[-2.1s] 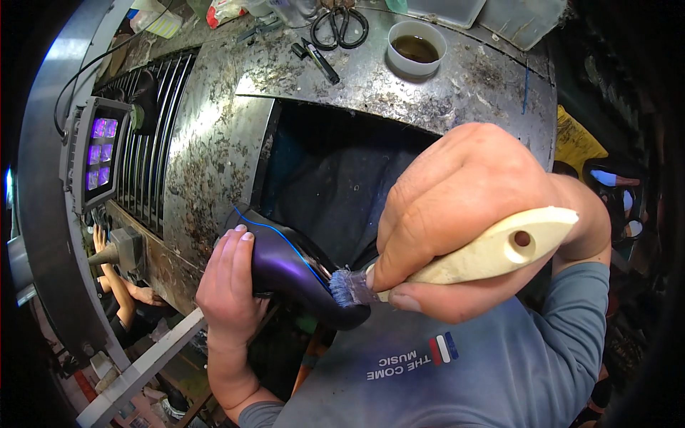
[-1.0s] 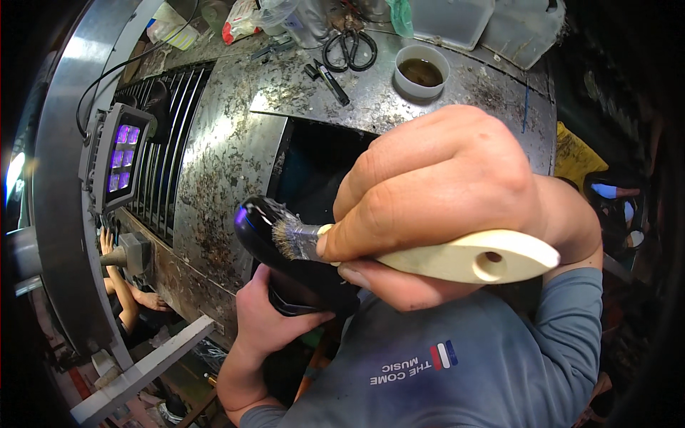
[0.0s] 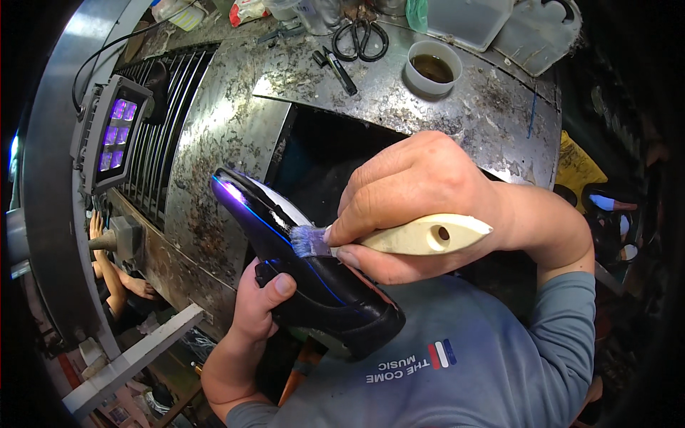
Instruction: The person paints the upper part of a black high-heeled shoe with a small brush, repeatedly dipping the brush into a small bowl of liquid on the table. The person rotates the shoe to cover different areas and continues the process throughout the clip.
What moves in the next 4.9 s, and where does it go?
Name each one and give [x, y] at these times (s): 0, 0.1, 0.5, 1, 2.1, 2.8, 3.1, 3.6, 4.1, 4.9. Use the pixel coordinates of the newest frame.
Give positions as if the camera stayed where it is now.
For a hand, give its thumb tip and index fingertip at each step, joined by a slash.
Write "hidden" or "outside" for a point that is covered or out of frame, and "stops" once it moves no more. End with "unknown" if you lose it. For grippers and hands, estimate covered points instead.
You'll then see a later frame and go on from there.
small paintbrush with cream handle: [396, 238] [396, 242] [398, 262] [471, 57] [459, 80] [392, 243] [403, 262] [431, 272] [469, 293] [495, 70]
black leather shoe: [305, 273] [305, 274] [305, 273] [309, 272] [315, 267] [307, 270] [303, 269] [301, 268] [305, 273] [304, 257]
left hand: [287, 277]/[309, 238] [286, 272]/[308, 236] [284, 263]/[305, 236] [265, 262]/[286, 235] [275, 258]/[295, 232] [280, 254]/[299, 233] [275, 253]/[292, 236] [257, 248]/[282, 227] [256, 244]/[293, 219] [316, 249]/[352, 237]
right hand: [352, 250]/[344, 236] [355, 252]/[347, 239] [368, 276]/[369, 262] [454, 61]/[454, 50] [440, 92]/[432, 73] [361, 257]/[355, 242] [376, 269]/[372, 255] [401, 273]/[402, 259] [418, 274]/[415, 263] [461, 77]/[457, 56]

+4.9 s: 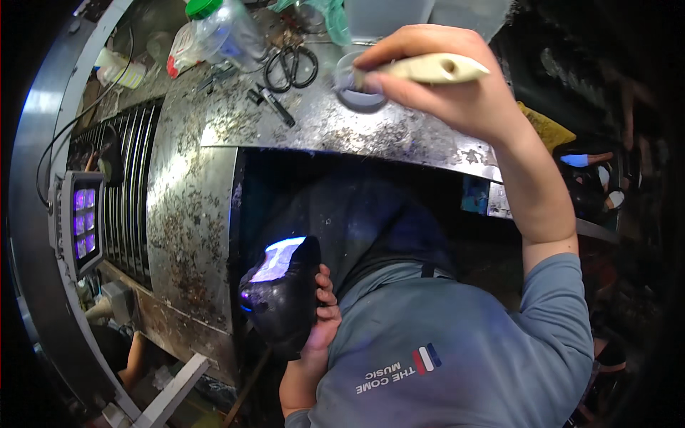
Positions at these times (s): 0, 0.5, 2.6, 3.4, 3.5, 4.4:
small paintbrush with cream handle: [412, 71] [382, 62] [335, 293] [338, 268] [339, 253] [380, 173]
black leather shoe: [280, 294] [282, 292] [263, 335] [269, 323] [269, 321] [142, 231]
left hand: [290, 284]/[321, 265] [300, 282]/[329, 260] [320, 291]/[323, 316] [310, 297]/[316, 308] [313, 295]/[328, 296] [143, 239]/[130, 233]
right hand: [376, 91]/[368, 69] [367, 67]/[366, 58] [304, 323]/[292, 310] [311, 301]/[302, 291] [311, 284]/[301, 280] [377, 192]/[366, 170]

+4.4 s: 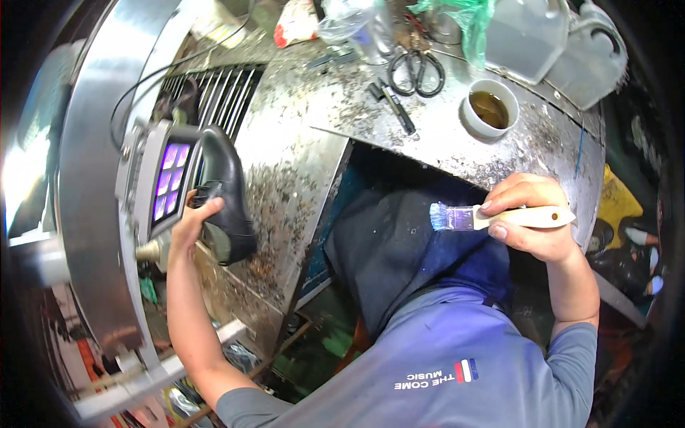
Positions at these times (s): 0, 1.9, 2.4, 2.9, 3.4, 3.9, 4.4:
small paintbrush with cream handle: [501, 218] [581, 226] [585, 223] [659, 248] [531, 273] [530, 105] [522, 84]
black leather shoe: [223, 195] [214, 116] stops
black leather shoe: hidden [607, 236] [598, 227] [639, 222] [446, 313] [364, 320] [361, 320]
left hand: [220, 201]/[204, 191] [346, 233]/[336, 212] [355, 269]/[349, 255] [424, 278]/[426, 260] [355, 285]/[354, 218] [303, 321]/[350, 272] [323, 341]/[345, 277]
right hand: [493, 234]/[490, 211] [581, 240]/[583, 225] [584, 236]/[580, 220] [631, 255]/[659, 230] [470, 338]/[522, 256] [515, 109]/[518, 101] [505, 87]/[503, 77]

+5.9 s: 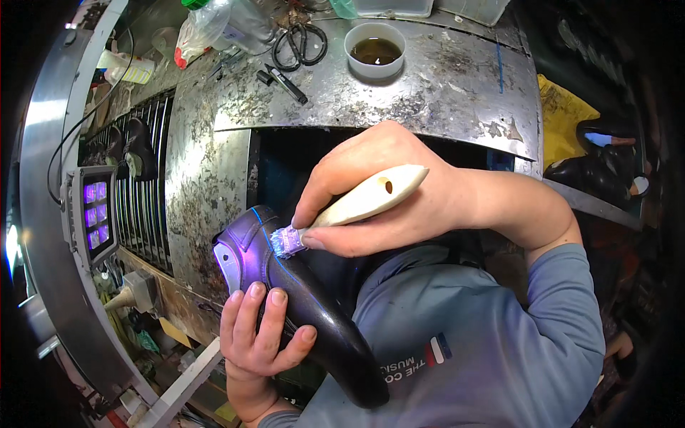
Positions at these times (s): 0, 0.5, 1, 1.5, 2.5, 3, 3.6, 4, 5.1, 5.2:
small paintbrush with cream handle: [348, 208] [343, 222] [387, 243] [420, 274] [394, 287] [360, 272] [353, 267] [357, 274] [398, 47] [401, 36]
black leather shoe: [300, 300] [295, 305] [290, 298] [288, 289] [286, 279] [285, 277] [297, 289] [294, 288] [304, 283] [304, 283]
left hand: [302, 328]/[317, 320] [305, 333]/[314, 323] [278, 309]/[291, 301] [259, 284]/[259, 264] [313, 302]/[274, 259] [328, 324]/[294, 275] [299, 312]/[302, 268] [283, 299]/[298, 260] [267, 285]/[278, 252] [267, 287]/[278, 252]
right hand: [319, 244]/[317, 223] [316, 259]/[310, 243] [356, 283]/[346, 274] [370, 298]/[363, 293] [328, 288]/[309, 277] [310, 272]/[286, 263] [318, 275]/[302, 265] [327, 286]/[320, 274] [382, 45]/[378, 35] [382, 40]/[377, 27]

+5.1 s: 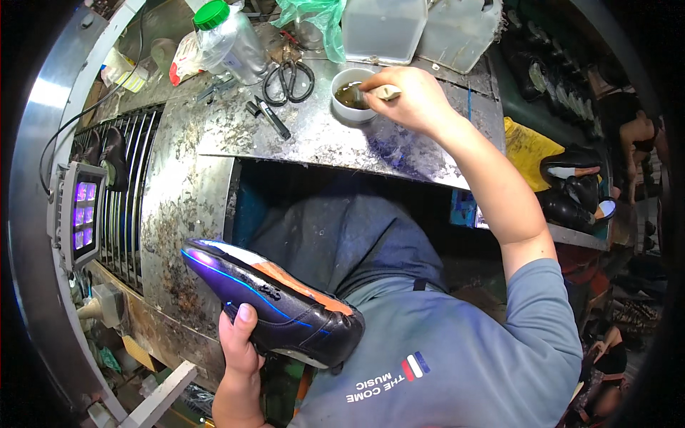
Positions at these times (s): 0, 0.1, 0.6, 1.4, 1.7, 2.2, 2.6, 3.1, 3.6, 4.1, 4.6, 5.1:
small paintbrush with cream handle: [380, 94] [384, 85] [328, 270] [350, 312] [356, 314] [372, 321] [387, 328] [402, 261] [369, 88] [371, 88] [375, 102] [319, 308]
black leather shoe: [280, 307] [280, 308] [280, 307] [265, 298] [266, 301] [270, 304] [273, 307] [283, 315] [276, 298] [274, 299] [275, 296] [269, 350]
left hand: [246, 307]/[255, 277] [247, 308]/[255, 278] [259, 307]/[271, 281] [254, 301]/[258, 282] [244, 297]/[253, 280] [227, 294]/[248, 271] [230, 289]/[259, 264] [252, 298]/[290, 275] [289, 288]/[324, 267] [286, 287]/[324, 265] [285, 286]/[324, 262] [301, 286]/[323, 278]
right hand: [366, 91]/[364, 81] [368, 88]/[364, 75] [297, 281]/[286, 272] [330, 315]/[323, 303] [340, 316]/[341, 301] [355, 313]/[361, 296] [362, 315]/[368, 297] [350, 265]/[341, 253] [356, 94]/[357, 86] [358, 92]/[360, 84] [341, 119]/[337, 101] [281, 312]/[284, 293]

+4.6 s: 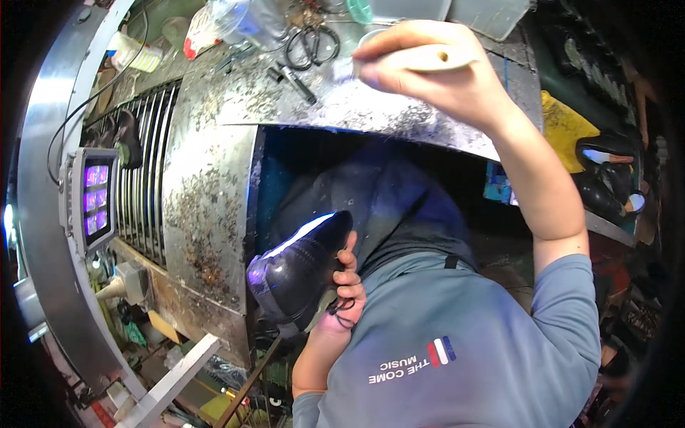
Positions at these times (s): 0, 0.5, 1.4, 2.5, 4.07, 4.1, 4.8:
small paintbrush with cream handle: [407, 60] [344, 293] [347, 280] [368, 220] [451, 121] [459, 120] [607, 163]
black leather shoe: [300, 270] [291, 325] [274, 319] [287, 292] [135, 129] [141, 133] [167, 129]
left hand: [311, 259]/[353, 234] [328, 259]/[351, 250] [346, 264]/[336, 283] [324, 274]/[362, 259] [145, 142]/[130, 144] [147, 145]/[132, 147] [295, 199]/[281, 181]
right hand: [370, 78]/[364, 59] [301, 296]/[305, 276] [326, 304]/[318, 291] [337, 252]/[328, 244] [428, 128]/[424, 107] [433, 126]/[430, 106] [603, 172]/[609, 156]

